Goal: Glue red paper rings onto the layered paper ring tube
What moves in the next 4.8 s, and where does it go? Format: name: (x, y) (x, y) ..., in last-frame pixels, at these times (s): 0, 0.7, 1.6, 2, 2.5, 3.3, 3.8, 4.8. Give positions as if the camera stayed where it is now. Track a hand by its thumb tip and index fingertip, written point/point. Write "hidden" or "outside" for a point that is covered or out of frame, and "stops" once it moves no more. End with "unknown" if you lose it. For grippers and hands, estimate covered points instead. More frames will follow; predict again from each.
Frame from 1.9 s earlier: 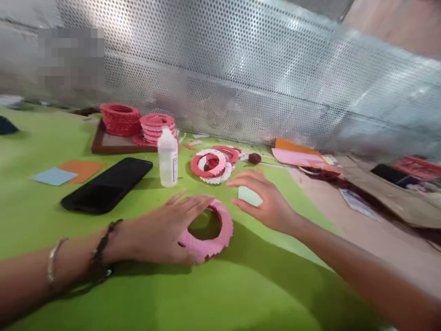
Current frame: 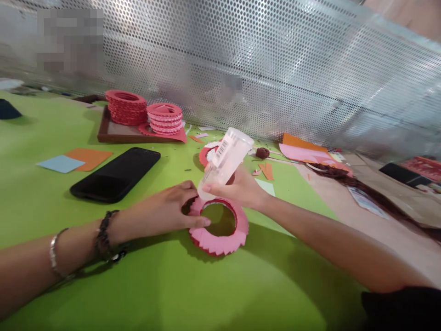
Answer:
translucent glue bottle: (225, 164) (230, 161) (241, 162) (247, 162) (239, 161) (274, 168) (273, 161) (254, 172)
pink layered paper ring tube: (218, 225) (220, 225) (219, 224) (218, 224) (219, 224) (221, 225) (222, 228) (226, 235)
left hand: (210, 219)/(193, 216) (212, 219)/(197, 213) (212, 219)/(209, 202) (212, 219)/(206, 205) (211, 219)/(200, 206) (214, 227)/(192, 211) unknown
right hand: (196, 188)/(208, 186) (205, 176)/(215, 186) (216, 174)/(222, 182) (223, 175)/(228, 181) (208, 176)/(221, 183) (239, 179)/(245, 183) (239, 174)/(243, 173) (227, 185)/(239, 190)

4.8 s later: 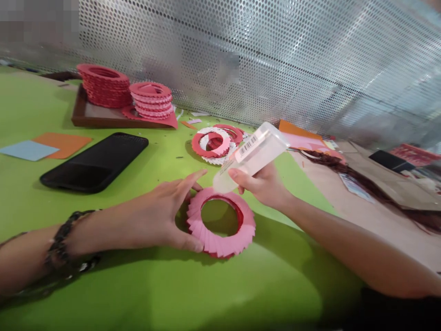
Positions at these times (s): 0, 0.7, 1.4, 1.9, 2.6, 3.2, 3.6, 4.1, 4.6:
translucent glue bottle: (251, 157) (250, 161) (284, 158) (258, 162) (283, 159) (250, 158) (275, 157) (241, 160) (271, 156)
left hand: (208, 244)/(211, 183) (214, 239)/(208, 193) (198, 235)/(201, 181) unknown
right hand: (221, 172)/(234, 178) (217, 176)/(228, 175) (260, 165)/(258, 174) (227, 175)/(239, 179) (254, 166)/(254, 176) (218, 172)/(229, 175) (245, 166)/(254, 172) (213, 175)/(221, 177) (243, 164)/(248, 174)

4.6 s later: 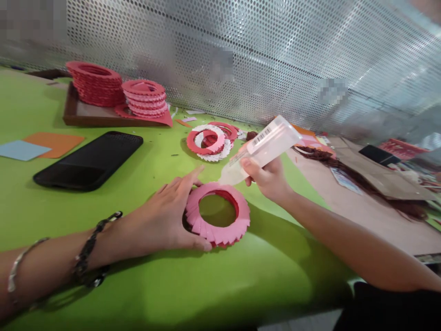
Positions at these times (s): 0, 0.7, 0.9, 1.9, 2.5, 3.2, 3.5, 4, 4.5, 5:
translucent glue bottle: (261, 151) (244, 152) (254, 153) (243, 154) (270, 150) (249, 155) (263, 159) (256, 151) (240, 157) (255, 157)
left hand: (208, 241)/(201, 172) (206, 237)/(198, 173) (208, 239)/(199, 174) (202, 237)/(200, 174) (204, 246)/(200, 167) (204, 240)/(201, 170) (208, 238)/(201, 171) (201, 243)/(201, 165) (202, 234)/(203, 165) (208, 247)/(199, 167)
right hand: (235, 159)/(241, 169) (219, 161)/(227, 168) (230, 161)/(237, 168) (217, 166)/(227, 170) (242, 156)/(246, 166) (223, 165)/(231, 170) (236, 168)/(244, 175) (230, 159)/(234, 165) (212, 171)/(222, 174) (233, 166)/(236, 171)

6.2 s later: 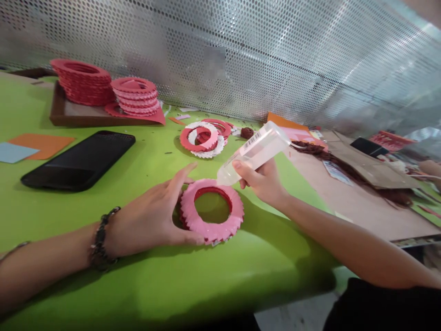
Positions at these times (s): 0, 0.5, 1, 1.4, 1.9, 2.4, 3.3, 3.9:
translucent glue bottle: (254, 154) (275, 147) (267, 149) (239, 150) (238, 150) (246, 151) (273, 161) (263, 150)
left hand: (207, 236)/(194, 166) (195, 237)/(188, 167) (205, 232)/(197, 172) (208, 230)/(201, 177) (208, 232)/(198, 170) (208, 232)/(200, 169) (213, 228)/(198, 168) (205, 238)/(193, 170)
right hand: (229, 161)/(235, 169) (249, 149)/(250, 162) (245, 152)/(246, 162) (215, 157)/(222, 164) (213, 160)/(220, 166) (220, 159)/(227, 167) (244, 167)/(248, 180) (235, 155)/(240, 165)

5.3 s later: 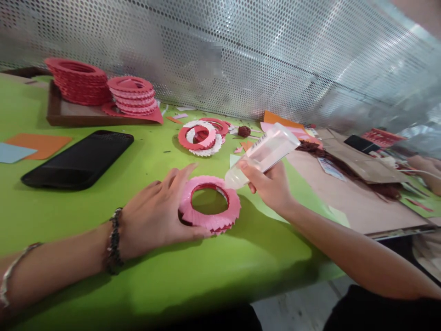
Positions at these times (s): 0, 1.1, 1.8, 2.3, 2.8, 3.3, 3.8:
translucent glue bottle: (263, 156) (269, 162) (271, 171) (281, 145) (167, 113) (134, 118) (139, 119)
red, white and pink paper ring: (197, 135) (197, 135) (197, 135) (197, 135) (197, 135) (197, 135) (204, 129)
left hand: (211, 225)/(194, 170) (208, 225)/(194, 170) (196, 225)/(201, 162) (193, 225)/(202, 159) unknown
right hand: (235, 160)/(244, 173) (243, 166)/(251, 178) (254, 186)/(248, 184) (259, 154)/(257, 154) (167, 106)/(143, 126) (200, 153)/(199, 151) (211, 148)/(203, 147)

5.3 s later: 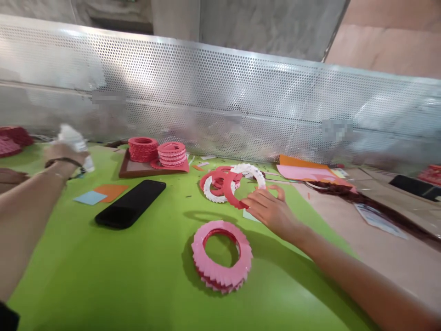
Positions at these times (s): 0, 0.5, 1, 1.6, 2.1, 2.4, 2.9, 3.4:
translucent glue bottle: hidden (73, 151) (85, 162) hidden hidden hidden hidden hidden
red, white and pink paper ring: (245, 187) (244, 189) (233, 193) (226, 208) (224, 238) (223, 246) stops
right hand: (249, 202)/(243, 204) (247, 205)/(241, 206) (248, 210)/(236, 212) (252, 216)/(241, 216) (240, 214)/(235, 211) (237, 220)/(232, 218) (234, 225)/(231, 221) (234, 225)/(232, 221)

